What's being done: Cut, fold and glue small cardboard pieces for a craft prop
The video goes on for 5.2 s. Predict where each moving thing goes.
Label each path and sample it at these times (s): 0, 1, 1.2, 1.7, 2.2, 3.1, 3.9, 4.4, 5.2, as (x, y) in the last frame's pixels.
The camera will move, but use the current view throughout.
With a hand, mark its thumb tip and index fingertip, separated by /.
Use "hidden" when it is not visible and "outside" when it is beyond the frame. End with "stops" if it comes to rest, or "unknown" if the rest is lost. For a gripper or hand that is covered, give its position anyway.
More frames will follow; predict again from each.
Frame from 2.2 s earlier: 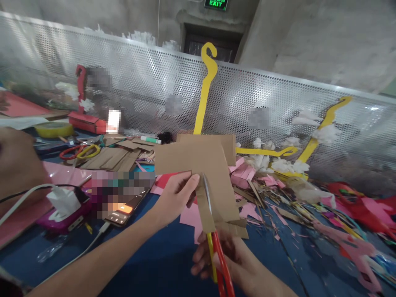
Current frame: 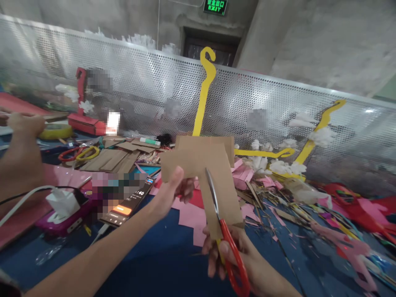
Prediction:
red and yellow scissors: (220, 223) (225, 215) (229, 214) (236, 214) (231, 212) hidden hidden (265, 210) (265, 210)
L-shaped cardboard sheet: (206, 167) (196, 155) (201, 157) (211, 172) (208, 174) (198, 160) (187, 171) stops
narrow cardboard strip: hidden hidden hidden hidden hidden hidden (217, 210) (208, 207) (216, 193)
left hand: (181, 166)/(194, 185) (199, 175)/(195, 167) (203, 180)/(200, 175) (213, 199)/(207, 213) (209, 196)/(203, 209) (197, 179)/(195, 190) (203, 200)/(206, 200) (199, 200)/(206, 198) (204, 193)/(205, 194)
right hand: (219, 241)/(210, 237) (226, 235)/(215, 227) (229, 227)/(218, 221) (229, 223)/(218, 226) (226, 224)/(217, 231) unknown

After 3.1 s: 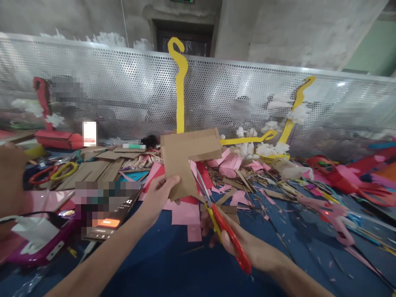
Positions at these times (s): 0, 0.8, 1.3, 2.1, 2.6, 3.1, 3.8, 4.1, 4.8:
L-shaped cardboard sheet: (181, 158) (174, 171) (171, 171) stops
stack of cardboard strips: (230, 214) (230, 214) (230, 214) (230, 214) (224, 209) (223, 210) (223, 210) (221, 209) (219, 214)
narrow cardboard strip: hidden (209, 203) (201, 202) (205, 187) (217, 203) (217, 204) (217, 204) (215, 204) (212, 207)
left hand: (181, 178)/(182, 188) (194, 196)/(198, 195) (190, 197)/(198, 194) (193, 190)/(195, 191) (201, 203)/(204, 205) (199, 205)/(203, 207) (198, 206)/(203, 210) (200, 203)/(204, 205) (202, 206)/(205, 206)

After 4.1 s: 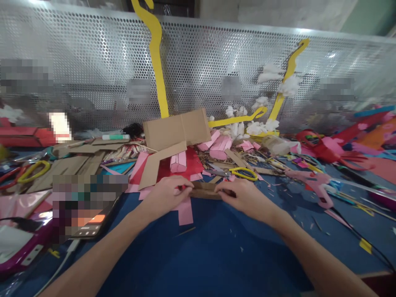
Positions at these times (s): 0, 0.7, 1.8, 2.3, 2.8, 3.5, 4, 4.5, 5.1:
stack of cardboard strips: (205, 192) (203, 197) (200, 205) (198, 201) (190, 183) (202, 191) (182, 175) (187, 177) (187, 179)
narrow cardboard strip: (205, 186) (202, 190) (224, 188) (213, 196) (206, 188) (207, 186) hidden hidden hidden
left hand: (189, 188)/(194, 189) (192, 190)/(195, 190) (196, 198)/(201, 185) (196, 195)/(195, 178) (195, 179)/(195, 174) (206, 187)/(210, 182) (188, 172)/(188, 169) (196, 182)/(197, 175) (190, 175)/(194, 173)
right hand: (223, 192)/(217, 195) (212, 201)/(211, 196) (226, 190)/(226, 190) (211, 192)/(210, 186) (210, 187)/(213, 189) (203, 193)/(212, 186) (206, 189)/(212, 198) (203, 195)/(210, 202) (204, 193)/(214, 202)

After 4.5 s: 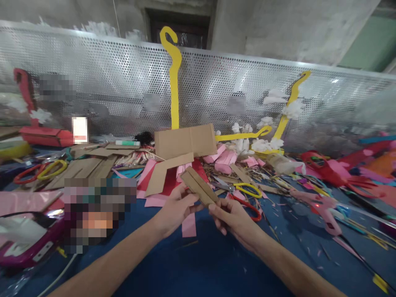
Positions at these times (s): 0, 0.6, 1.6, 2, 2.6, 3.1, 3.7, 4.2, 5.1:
stack of cardboard strips: (200, 188) (199, 190) (204, 187) (210, 190) (210, 190) (211, 190) (209, 197) (214, 202) (195, 195)
left hand: (204, 194)/(204, 187) (199, 186)/(201, 185) (194, 182)/(192, 171) (202, 192)/(203, 184) (205, 197)/(208, 186) (204, 193)/(207, 188) (208, 199)/(210, 196) (209, 209)/(215, 207) (198, 188)/(196, 191)
right hand: (209, 207)/(215, 216) (210, 206)/(218, 216) (219, 197)/(224, 207) (228, 188)/(231, 187) (222, 194)/(231, 187) (223, 193)/(230, 189) (220, 194)/(223, 201) (214, 203)/(215, 203) (242, 201)/(241, 196)

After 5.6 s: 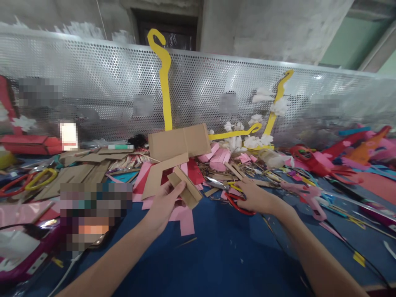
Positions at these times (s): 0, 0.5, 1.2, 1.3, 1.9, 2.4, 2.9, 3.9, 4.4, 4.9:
red and yellow scissors: (230, 191) (228, 191) (223, 190) (218, 195) (215, 199) (214, 200) (213, 199) stops
stack of cardboard strips: (185, 187) (178, 182) (173, 177) (174, 178) (177, 179) (177, 179) (177, 180) (181, 184) stops
left hand: (186, 182)/(186, 181) (179, 175)/(177, 175) (172, 172)/(170, 168) (173, 173)/(171, 169) (180, 176)/(178, 174) (180, 175)/(180, 175) (179, 175)/(176, 173) (184, 180)/(184, 179) stops
right hand: (239, 199)/(235, 192) (238, 199)/(235, 191) (223, 208)/(223, 186) (219, 212)/(219, 191) (219, 210)/(217, 195) (220, 211)/(217, 198) (217, 211)/(222, 207) (213, 222)/(214, 195) (217, 211)/(214, 205) (216, 208)/(215, 206)

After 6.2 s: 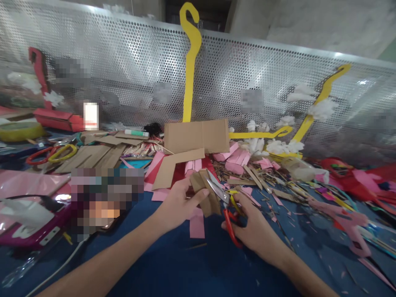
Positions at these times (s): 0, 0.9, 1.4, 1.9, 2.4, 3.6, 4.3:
stack of cardboard strips: (205, 193) (206, 196) (206, 196) (206, 194) (198, 182) (193, 178) (193, 178)
left hand: (210, 191)/(213, 190) (212, 193)/(215, 191) (213, 194)/(215, 191) (211, 190)/(213, 189) (200, 174)/(199, 175) stops
right hand: (223, 221)/(226, 203) (222, 220)/(219, 210) (223, 220)/(218, 210) (225, 215)/(220, 208) unknown

